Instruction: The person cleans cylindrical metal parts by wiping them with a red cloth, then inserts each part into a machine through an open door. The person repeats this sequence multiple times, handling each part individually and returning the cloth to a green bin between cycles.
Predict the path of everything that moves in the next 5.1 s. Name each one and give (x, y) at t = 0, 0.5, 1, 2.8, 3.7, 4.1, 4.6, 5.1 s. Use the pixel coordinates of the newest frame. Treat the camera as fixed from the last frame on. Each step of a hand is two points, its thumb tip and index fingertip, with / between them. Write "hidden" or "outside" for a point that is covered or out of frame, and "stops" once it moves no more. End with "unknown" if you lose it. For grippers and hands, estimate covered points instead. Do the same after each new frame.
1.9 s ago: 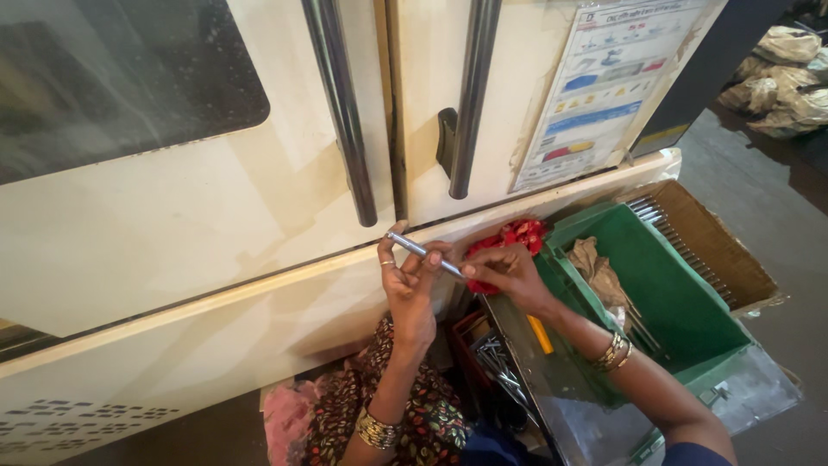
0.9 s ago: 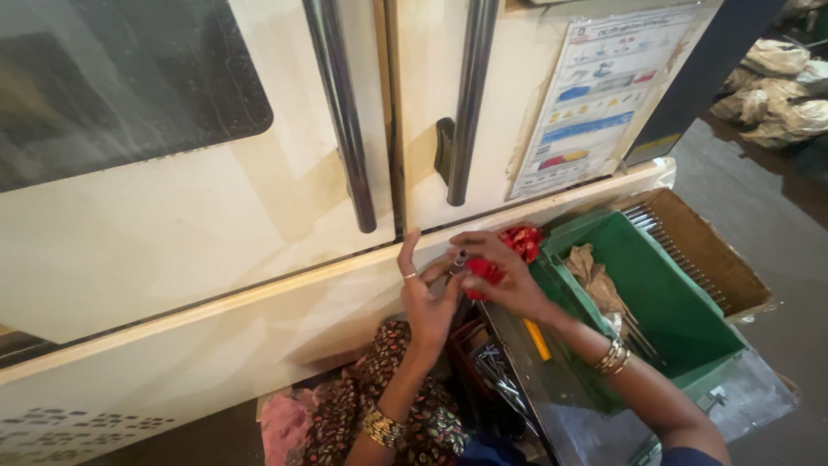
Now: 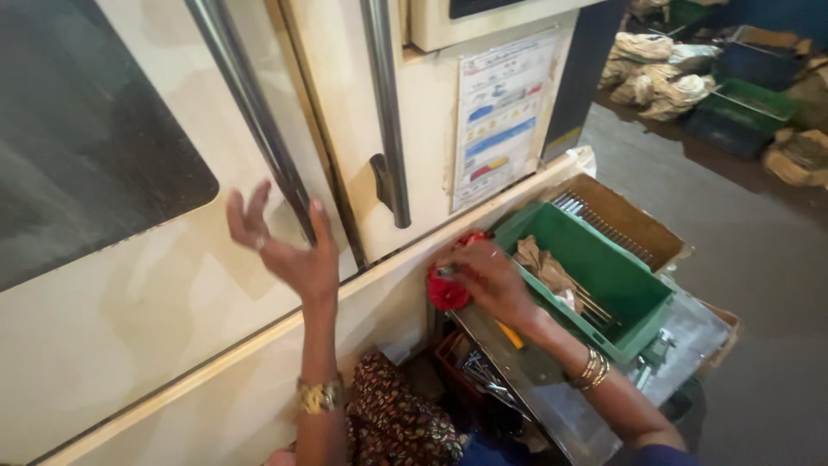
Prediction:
silver metal tube: (448, 272) (457, 251) (454, 252) (280, 372) (304, 345) (247, 374) (255, 383) (285, 442)
left hand: (313, 202)/(239, 201) (311, 166)/(291, 159) (311, 169)/(292, 164) (242, 396)/(252, 366) (173, 442)/(148, 442) (257, 382)/(197, 395) (284, 402)/(232, 434) unknown
right hand: (457, 278)/(448, 263) (463, 261)/(456, 251) (467, 266)/(452, 248) (292, 370)/(275, 358) (301, 346)/(293, 342) (245, 364)/(219, 357) (253, 390)/(238, 376) outside

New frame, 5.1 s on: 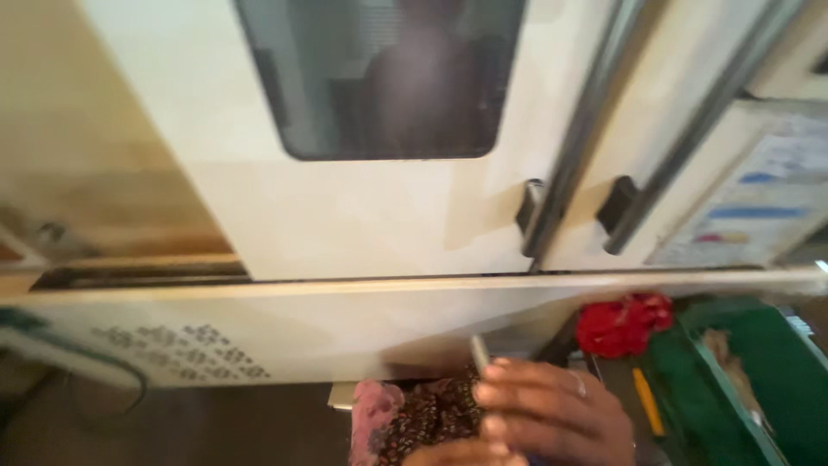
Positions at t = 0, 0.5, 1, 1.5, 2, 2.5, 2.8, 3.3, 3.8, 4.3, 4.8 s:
silver metal tube: (490, 375) (748, 303) (805, 341) hidden hidden hidden hidden hidden hidden hidden hidden
silver metal tube: hidden hidden hidden (827, 311) (824, 351) (827, 351) (749, 331) (604, 294) (436, 250) (393, 91) (413, 58)
cream sliding machine door with window: (386, 155) (386, 155) (438, 177) (388, 152) (358, 165) (330, 189) (250, 176) (121, 162) (98, 160) (89, 156) (99, 162)
right hand: (501, 431)/(489, 403) (737, 325)/(770, 294) (795, 326)/(801, 340) (799, 305)/(816, 317) (802, 328)/(815, 360) (805, 333)/(813, 361) (814, 315)/(826, 324) (529, 281)/(532, 271) (425, 241)/(424, 238) (390, 78)/(387, 85) (401, 46)/(398, 56)

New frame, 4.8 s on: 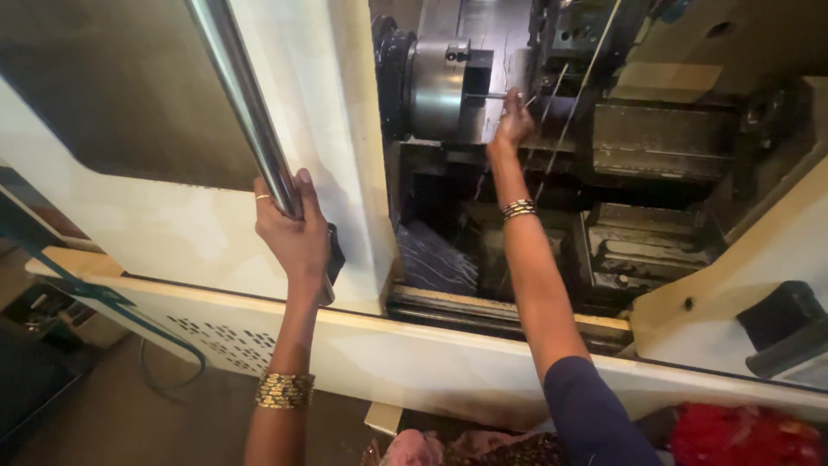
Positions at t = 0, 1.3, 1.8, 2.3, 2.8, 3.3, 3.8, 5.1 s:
silver metal tube: (520, 100) (513, 98) (511, 97) (509, 92) (540, 120) (540, 120) (540, 120) hidden
cream sliding machine door with window: (201, 181) (199, 183) (193, 179) (185, 177) (266, 179) (315, 241) (355, 247) (566, 217)
red cloth: (750, 438) (750, 438) (750, 438) (750, 438) (750, 438) (750, 438) (750, 438) (720, 420)
left hand: (303, 170)/(296, 190) (305, 176)/(295, 191) (304, 177)/(293, 194) (309, 179)/(295, 191) (301, 175)/(293, 185) (302, 178)/(311, 176) (389, 201)/(369, 207) (704, 293)/(660, 233)
right hand: (508, 86)/(502, 95) (508, 90)/(504, 98) (508, 90)/(505, 97) (499, 87)/(501, 95) (635, 263)/(655, 249) outside outside (698, 411)/(704, 401)

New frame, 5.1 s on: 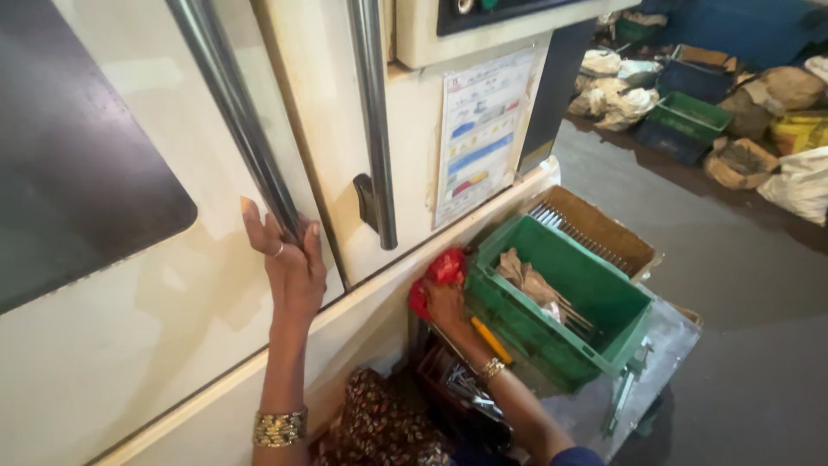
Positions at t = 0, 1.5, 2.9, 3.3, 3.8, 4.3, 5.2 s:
cream sliding machine door with window: (142, 239) (184, 261) stops
red cloth: (439, 282) (336, 438) outside (556, 411) (584, 451) (436, 277) (448, 290)
left hand: (311, 224)/(241, 205) (313, 411)/(268, 411) (408, 404)/(413, 385) (408, 404)/(415, 389) (414, 401)/(420, 390) (382, 402)/(387, 387) (415, 383)/(418, 373)
right hand: (424, 287)/(423, 278) (351, 423)/(333, 393) (577, 446)/(595, 422) (542, 429)/(546, 385) (560, 428)/(581, 398) (424, 303)/(437, 270) (527, 311)/(515, 302)

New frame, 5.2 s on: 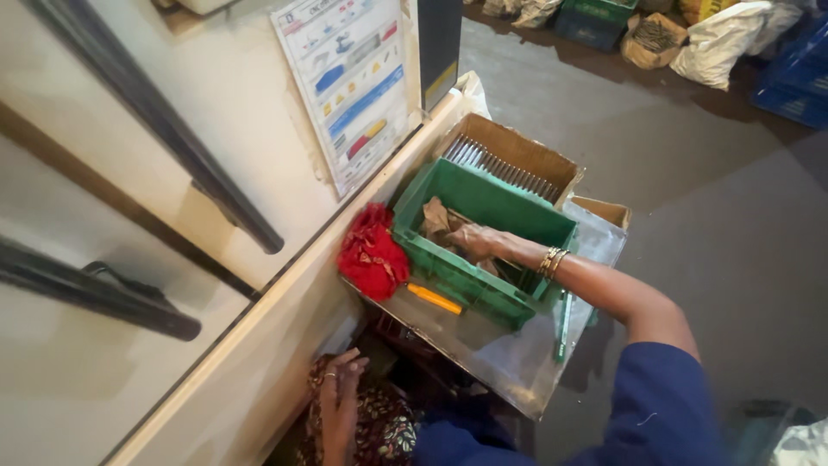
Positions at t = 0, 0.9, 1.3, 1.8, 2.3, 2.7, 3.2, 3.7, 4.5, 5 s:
stained beige rag: (453, 230) (518, 196) (463, 230) (451, 230) (453, 219) (465, 217) (459, 215) (461, 213) (455, 250) (465, 234)
left hand: (352, 366)/(356, 352) (346, 353)/(349, 342) (330, 364)/(333, 351) (300, 390)/(310, 373) (291, 398)/(294, 380) (281, 405)/(287, 389) (278, 407)/(285, 388) (263, 416)/(272, 398) (262, 413)/(269, 396) (278, 413)/(282, 395)
right hand: (462, 252)/(449, 244) (511, 172)/(505, 162) (476, 266)/(473, 262) (447, 238)/(452, 233) (419, 213)/(420, 202) (430, 214)/(433, 204) (434, 224)/(437, 214) (461, 191)/(469, 185) (444, 230)/(424, 244) (456, 237)/(450, 242)

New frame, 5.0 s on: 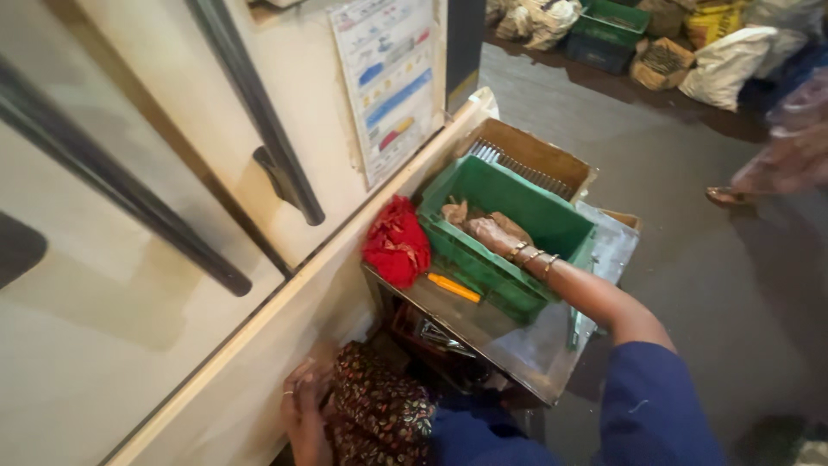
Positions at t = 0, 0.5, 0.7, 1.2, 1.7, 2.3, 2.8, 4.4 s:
cream sliding machine door with window: (84, 278) (84, 278) (84, 278) (84, 278) (84, 278) outside outside hidden
stained beige rag: (481, 223) (484, 222) (479, 221) (455, 206) (457, 197) (451, 206) (459, 214) (569, 240)
left hand: (307, 377)/(310, 363) (306, 376)/(309, 363) (304, 373)/(310, 359) (302, 374)/(305, 361) (303, 371)/(306, 358) (151, 174)/(40, 166) (92, 225)/outside unknown
right hand: (472, 229)/(465, 235) (467, 227)/(462, 231) (464, 227)/(457, 230) (451, 205)/(453, 202) (468, 180)/(462, 185) (455, 198)/(459, 209) (451, 210)/(463, 220) (448, 227)/(453, 210)

